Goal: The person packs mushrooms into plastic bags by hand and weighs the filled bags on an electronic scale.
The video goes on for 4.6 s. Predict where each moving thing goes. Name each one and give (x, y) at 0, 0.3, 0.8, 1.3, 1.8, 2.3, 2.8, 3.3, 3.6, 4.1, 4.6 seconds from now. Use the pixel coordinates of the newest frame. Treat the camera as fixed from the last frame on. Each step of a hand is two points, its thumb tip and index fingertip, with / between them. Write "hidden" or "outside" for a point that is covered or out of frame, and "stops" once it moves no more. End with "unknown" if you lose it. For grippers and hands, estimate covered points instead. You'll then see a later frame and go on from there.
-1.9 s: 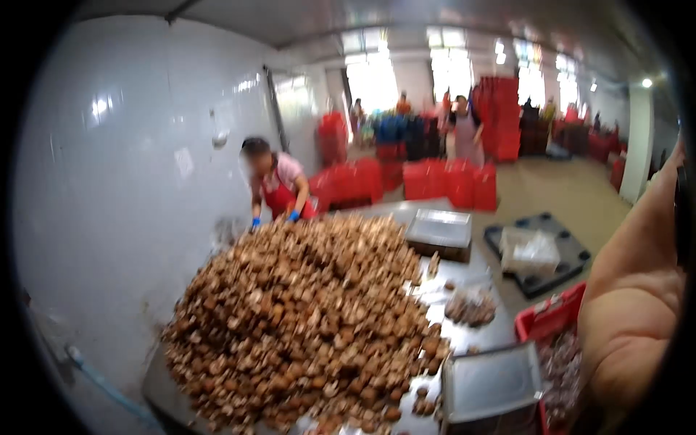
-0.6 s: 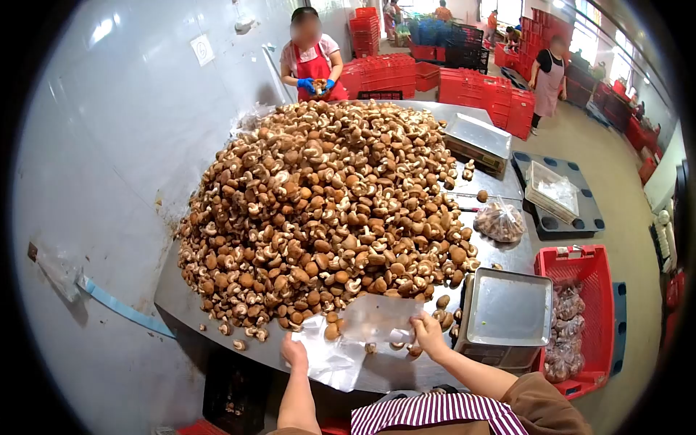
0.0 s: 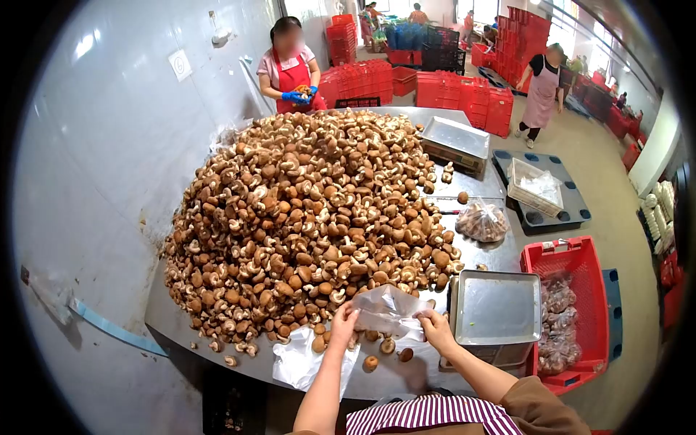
clear plastic bag: (387, 310) (390, 306) (411, 325) (396, 362) (405, 356) (431, 367) (433, 352) (405, 318) (425, 339) (428, 348) (426, 349)
left hand: (356, 312)/(353, 304) (358, 322)/(360, 322) (399, 347)/(400, 349) (363, 377)/(362, 383) (384, 372)/(381, 369) (363, 310)/(362, 307) (346, 320)/(351, 319) (377, 307)/(376, 306) (388, 338)/(387, 334) (334, 334)/(340, 334) (363, 307)/(354, 307)
right hand: (420, 318)/(415, 318) (432, 301)/(433, 293) (404, 358)/(404, 351) (436, 336)/(435, 343) (413, 371)/(410, 366) (419, 390)/(419, 389) (422, 357)/(421, 356) (384, 282)/(382, 269) (402, 316)/(395, 304) (414, 347)/(409, 343) (396, 326)/(393, 323)

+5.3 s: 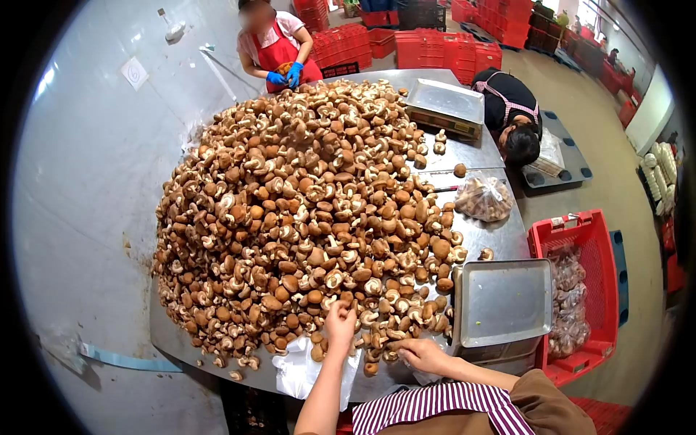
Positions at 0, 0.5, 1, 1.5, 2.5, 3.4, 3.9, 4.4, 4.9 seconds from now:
clear plastic bag: (427, 361) (431, 362) (431, 352) (431, 354) (430, 352) (431, 354) (430, 353) (427, 358) (434, 346)
large shiitake mushroom: hidden hidden hidden hidden hidden (333, 339) (357, 359) (369, 361) (363, 373)
shiitake mushroom: hidden hidden (350, 360) (369, 367) (225, 429) hidden hidden hidden hidden
left hand: (350, 311)/(347, 307) (359, 293)/(356, 290) (342, 355)/(347, 344) (372, 372)/(363, 368) (228, 432)/(234, 428) (332, 341)/(334, 332) (351, 358)/(353, 349) (361, 355)/(366, 350) (355, 374)/(360, 366)
right hand: (401, 352)/(397, 347) (413, 352)/(410, 348) (417, 376)/(413, 371) (414, 387)/(413, 378) (410, 385)/(408, 380) (422, 377)/(418, 371) (417, 377)/(413, 370) (428, 394)/(422, 388) (434, 364)/(433, 357)

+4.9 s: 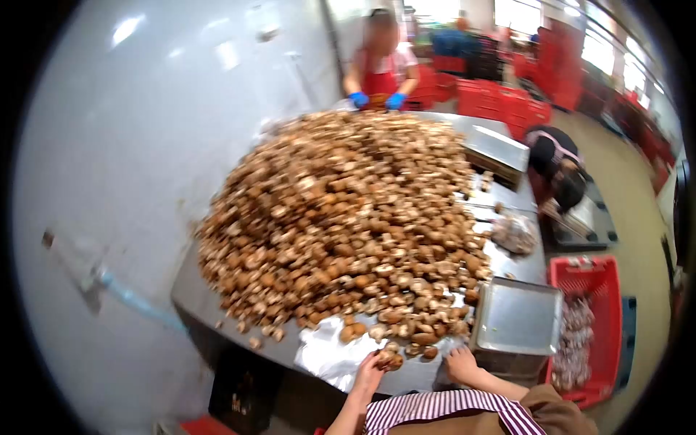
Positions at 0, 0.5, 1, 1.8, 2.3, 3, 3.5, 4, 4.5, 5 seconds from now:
small knife: hidden hidden hidden hidden hidden (511, 200) (513, 272) (523, 278) (528, 272) (508, 263)
large shiitake mushroom: (386, 357) (422, 346) (454, 327) (476, 271) (466, 271) (488, 251) (519, 271) (534, 275) (529, 274) (452, 300)
left hand: (379, 355)/(385, 350) (420, 348)/(422, 339) (450, 332)/(453, 318) (471, 266)/(472, 264) (462, 268)/(460, 268) (484, 248)/(483, 247) (517, 265)/(515, 264) (535, 277)/(533, 273) (528, 275)/(525, 270) (452, 299)/(449, 294)
right hand: (448, 366)/(448, 360) (451, 362)/(452, 351) (474, 350)/(472, 346) (515, 206)/(514, 202) (505, 190)/(505, 185) (518, 198)/(519, 196) (535, 267)/(535, 262) (547, 281)/(549, 277) (545, 272)/(544, 269) (514, 263)/(513, 256)

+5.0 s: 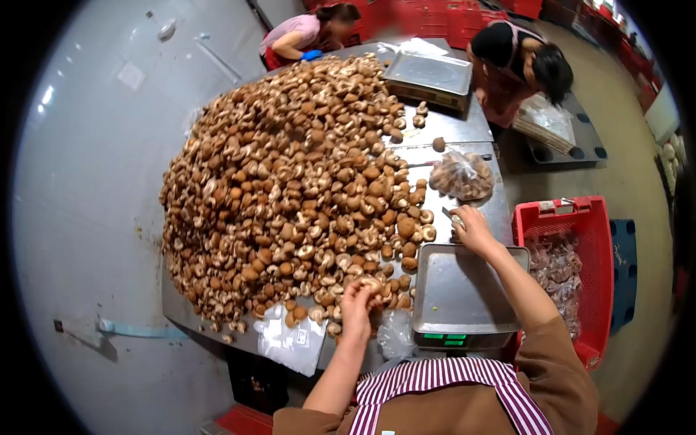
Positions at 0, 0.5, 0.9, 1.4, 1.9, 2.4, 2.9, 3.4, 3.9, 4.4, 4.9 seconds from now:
clear plastic bag: (396, 335) (398, 336) (397, 333) (369, 344) (370, 336) (367, 337) (379, 343) (372, 358) (383, 348) (361, 284) (354, 289)
left hand: (368, 286)/(366, 279) (344, 326)/(340, 316) (368, 353)/(369, 350) (317, 354)/(316, 357) (350, 375)/(356, 374) (336, 345)/(330, 334) (338, 353)/(333, 349) (323, 361)/(326, 363) (328, 357)/(339, 350) (311, 273)/(323, 271) (309, 274)/(322, 276)
right hand: (454, 226)/(452, 215) (396, 346)/(392, 330) (390, 353)/(386, 330) (360, 353)/(365, 323) (368, 333)/(385, 307) (367, 353)/(364, 349) (384, 350)/(396, 331) (382, 350)/(381, 360) (403, 338)/(392, 338) (374, 250)/(370, 259) (349, 260)/(356, 259)

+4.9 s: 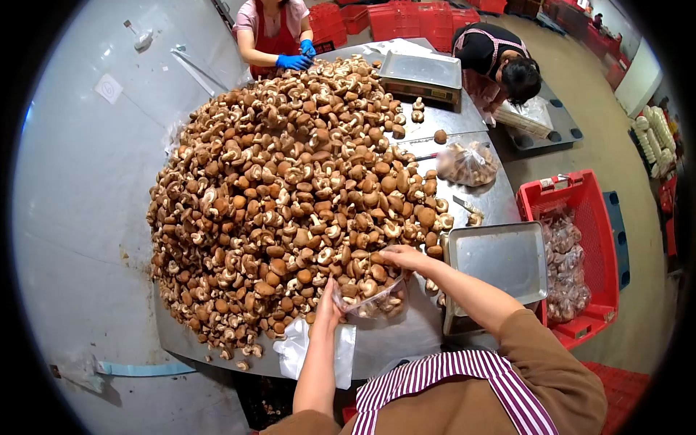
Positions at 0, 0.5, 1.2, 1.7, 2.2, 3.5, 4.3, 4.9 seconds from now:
clear plastic bag: (371, 291) (380, 312) (384, 317) (386, 315) (390, 316) (519, 270) (534, 271) (511, 264)
left hand: (334, 279)/(346, 280) (348, 313)/(356, 307) (343, 338)/(353, 337) (352, 341)/(363, 339) (352, 334)/(363, 333) (494, 286)/(487, 267) (534, 287)/(539, 277) (517, 273)/(522, 259)
right hand: (378, 257)/(381, 256) (403, 286)/(397, 284) (423, 304)/(422, 297) (395, 313)/(382, 305) (374, 298)/(372, 256) (557, 267)/(556, 252) (569, 281)/(576, 256) (568, 284)/(573, 259)

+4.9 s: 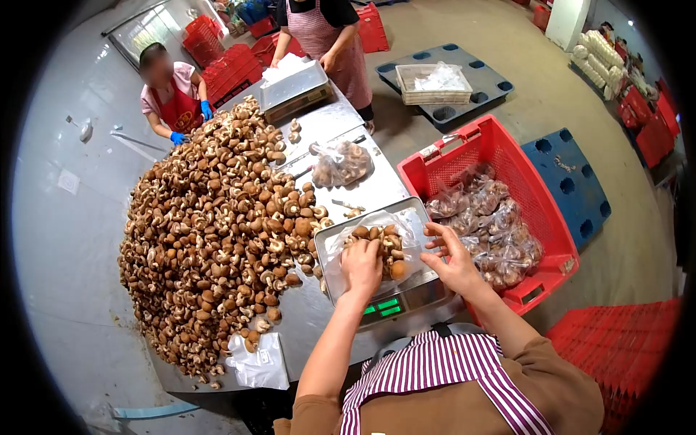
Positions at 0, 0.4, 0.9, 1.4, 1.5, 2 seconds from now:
left hand: (377, 258)/(377, 242) (359, 256)/(340, 251) (345, 257)/(340, 260) (277, 306)/(286, 306) (275, 308)/(281, 306) (335, 287)/(323, 281)
right hand: (423, 258)/(429, 227) (425, 259)/(427, 234) (433, 257)/(432, 237) (437, 255)/(434, 237) (434, 254)/(431, 237) (407, 270)/(420, 240)

